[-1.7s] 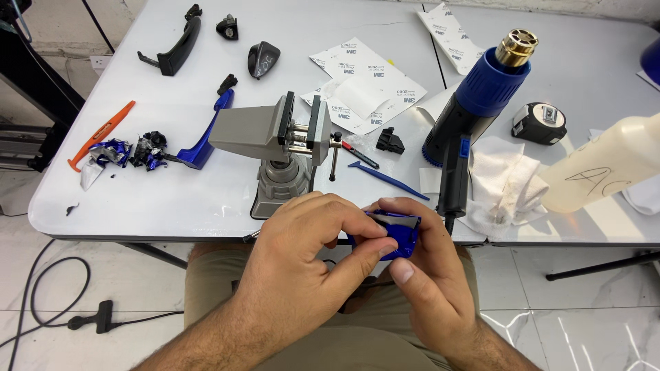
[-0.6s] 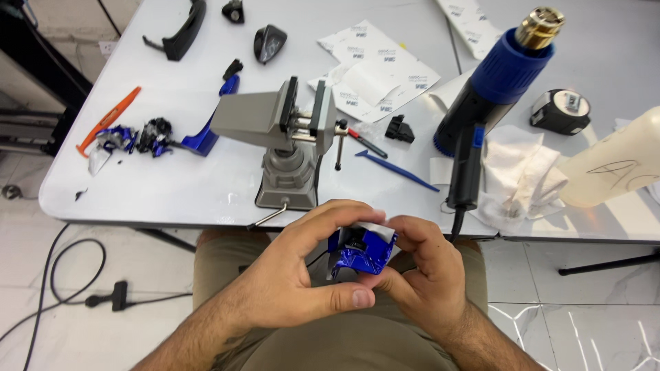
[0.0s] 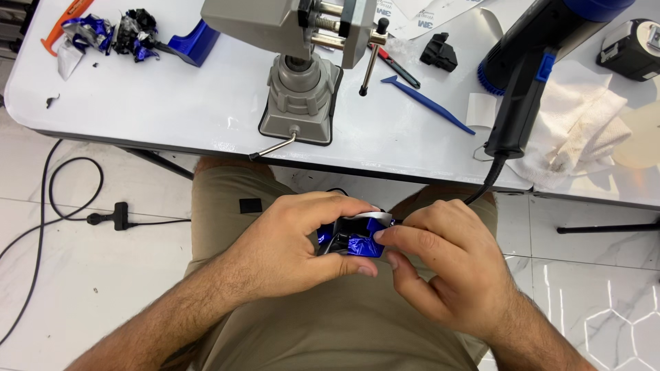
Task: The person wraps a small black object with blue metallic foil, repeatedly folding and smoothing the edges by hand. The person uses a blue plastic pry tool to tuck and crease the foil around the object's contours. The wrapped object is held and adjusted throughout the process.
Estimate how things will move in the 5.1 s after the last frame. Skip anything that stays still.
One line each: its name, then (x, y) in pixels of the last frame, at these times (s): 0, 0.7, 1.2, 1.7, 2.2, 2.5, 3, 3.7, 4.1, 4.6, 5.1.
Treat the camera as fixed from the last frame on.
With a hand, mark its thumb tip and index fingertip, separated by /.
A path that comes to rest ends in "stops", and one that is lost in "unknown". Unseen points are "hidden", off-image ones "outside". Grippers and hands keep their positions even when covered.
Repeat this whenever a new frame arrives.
small black part wrapped in blue foil: (353, 236) (351, 239) (355, 241) (355, 242) (356, 241) (359, 239) (361, 232) (366, 241) (382, 254) (380, 212) (378, 216)
left hand: (376, 276)/(379, 216) (373, 273)/(373, 225) (368, 277)/(375, 226) (376, 279)/(378, 226) (378, 274)/(376, 218) (380, 270)/(376, 217) (382, 259)/(372, 216) (390, 281)/(376, 215) (390, 283)/(397, 217) (374, 229)/(371, 219) (358, 234)/(354, 231)
right hand: (394, 250)/(381, 239) (391, 245)/(383, 241) (411, 251)/(408, 237) (403, 256)/(396, 261) (392, 253)/(391, 255) (399, 250)/(395, 254) (394, 240)/(396, 245) (402, 255)/(404, 260) (377, 287)/(383, 211) (370, 226)/(390, 192) (366, 230)/(383, 194)

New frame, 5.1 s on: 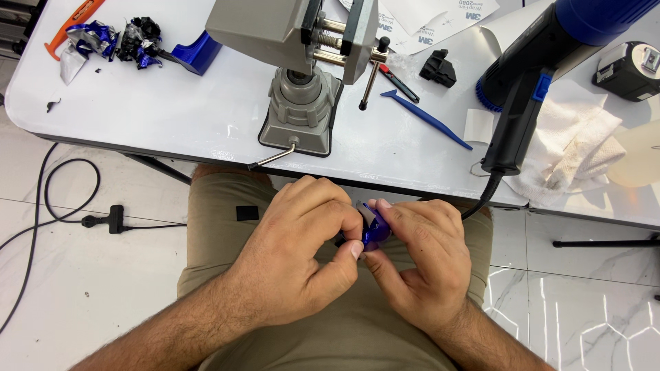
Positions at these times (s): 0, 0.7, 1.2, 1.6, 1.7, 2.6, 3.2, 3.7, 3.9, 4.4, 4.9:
small black part wrapped in blue foil: (373, 229) (377, 221) (379, 215) (378, 219) (378, 218) (379, 214) (368, 203) (364, 206) (357, 204) (373, 242) (373, 243)
left hand: (353, 247)/(349, 244) (353, 237)/(344, 242) (368, 231)/(360, 231) (362, 239)/(362, 225) (366, 236)/(362, 226) (364, 227)/(365, 213) (345, 206)/(342, 218) (311, 178)/(306, 194) (346, 222)/(335, 222) (346, 247)/(338, 251) (342, 245)/(337, 255)
right hand: (361, 242)/(379, 207) (364, 237)/(388, 209) (368, 228)/(390, 200) (369, 233)/(391, 203) (371, 230)/(389, 204) (372, 220)/(386, 197) (370, 209)/(374, 194) (374, 216)/(373, 196) (367, 213)/(364, 199) (351, 279)/(357, 217) (354, 273)/(361, 228)

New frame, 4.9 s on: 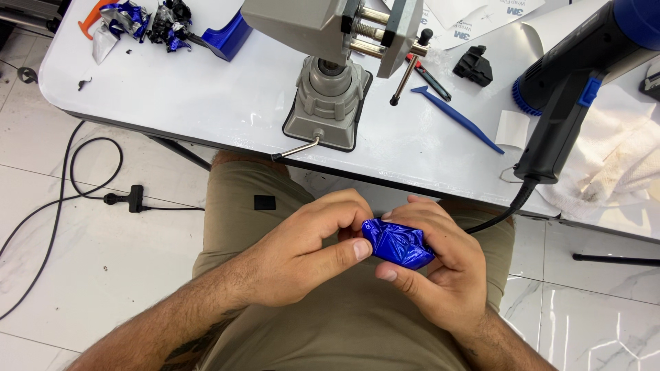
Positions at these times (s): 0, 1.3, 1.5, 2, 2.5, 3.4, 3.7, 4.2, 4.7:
small black part wrapped in blue foil: (398, 243) (498, 208) (484, 208) (496, 212) (482, 215) (629, 178) hidden outside outside
left hand: (367, 243)/(360, 253) (457, 200)/(467, 209) (449, 199)/(446, 208) (455, 240)/(474, 209) (440, 243)/(438, 232) (571, 177)/(538, 179) unknown
right hand: (376, 272)/(385, 227) (488, 231)/(471, 186) (470, 232)/(462, 188) (489, 236)/(486, 178) (482, 245)/(466, 189) (562, 212)/(613, 130) unknown

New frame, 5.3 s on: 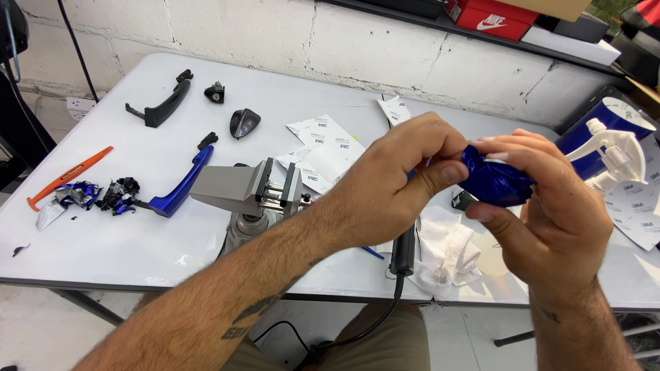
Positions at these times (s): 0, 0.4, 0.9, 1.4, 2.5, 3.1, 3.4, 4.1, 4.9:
small black part wrapped in blue foil: (496, 178) (484, 202) (471, 239) (434, 258) (404, 276) (410, 270) (414, 271) (419, 274) (426, 292)
left hand: (462, 166)/(453, 174) (453, 189)/(444, 193) (444, 226)/(451, 229) (395, 274)/(392, 270) (370, 292)/(378, 278) (393, 281)/(390, 274) (390, 274)/(382, 276) (398, 274)/(389, 272) (415, 310)/(410, 294)
right hand: (466, 212)/(496, 155) (453, 238)/(487, 181) (464, 279)/(476, 217) (430, 294)/(438, 236) (407, 306)/(403, 253) (408, 300)/(405, 248) (411, 302)/(408, 253) (416, 307)/(414, 255) (441, 320)/(434, 272)

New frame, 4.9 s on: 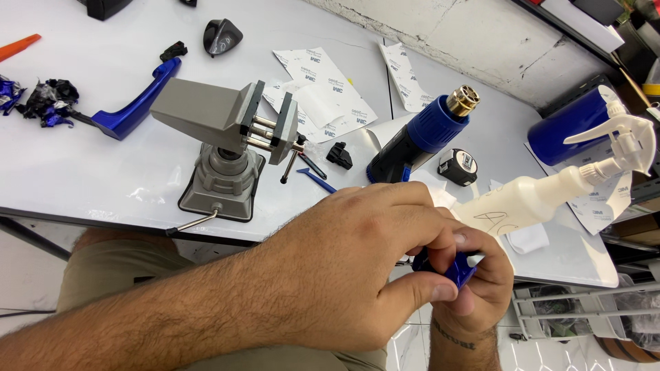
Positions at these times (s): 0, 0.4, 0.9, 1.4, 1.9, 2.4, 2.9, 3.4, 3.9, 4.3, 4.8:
small black part wrapped in blue foil: (448, 269) (437, 264) (341, 280) (294, 302) (287, 302) (286, 304) (289, 297) (305, 294) (307, 295) (302, 282) (301, 295)
left hand: (440, 290)/(437, 271) (419, 271)/(408, 262) (338, 317)/(331, 264) (290, 329)/(294, 267) (284, 321)/(287, 276) (302, 332)/(293, 272) (303, 321)/(287, 271) (316, 308)/(302, 262) (318, 312)/(305, 263) (312, 295)/(295, 250) (313, 302)/(301, 259)
right hand: (457, 300)/(449, 244) (433, 297)/(428, 238) (327, 304)/(360, 257) (306, 337)/(311, 307) (316, 308)/(308, 306) (305, 308)/(302, 303) (316, 289)/(314, 287) (325, 306)/(320, 305) (324, 293)/(326, 298) (337, 287)/(319, 276) (319, 315)/(319, 308)

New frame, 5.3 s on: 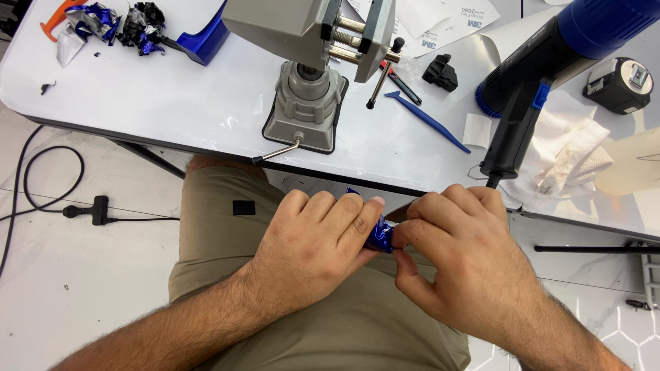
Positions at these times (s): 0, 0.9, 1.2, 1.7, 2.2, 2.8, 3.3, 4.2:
small black part wrapped in blue foil: (379, 235) (379, 242) (380, 243) (384, 238) (383, 237) (392, 230) (388, 225) (388, 224)
left hand: (393, 241)/(376, 196) (390, 245)/(378, 203) (394, 253)/(382, 206) (397, 249)/(379, 198) (395, 244)/(380, 198) (399, 234)/(384, 191) (391, 225)/(385, 187) (396, 226)/(382, 187)
right hand: (401, 250)/(398, 245) (399, 266)/(400, 264) (400, 260)/(402, 264) (413, 247)/(397, 231) (399, 261)/(399, 256) (418, 243)/(419, 246) (402, 250)/(405, 249) (412, 252)/(411, 242)

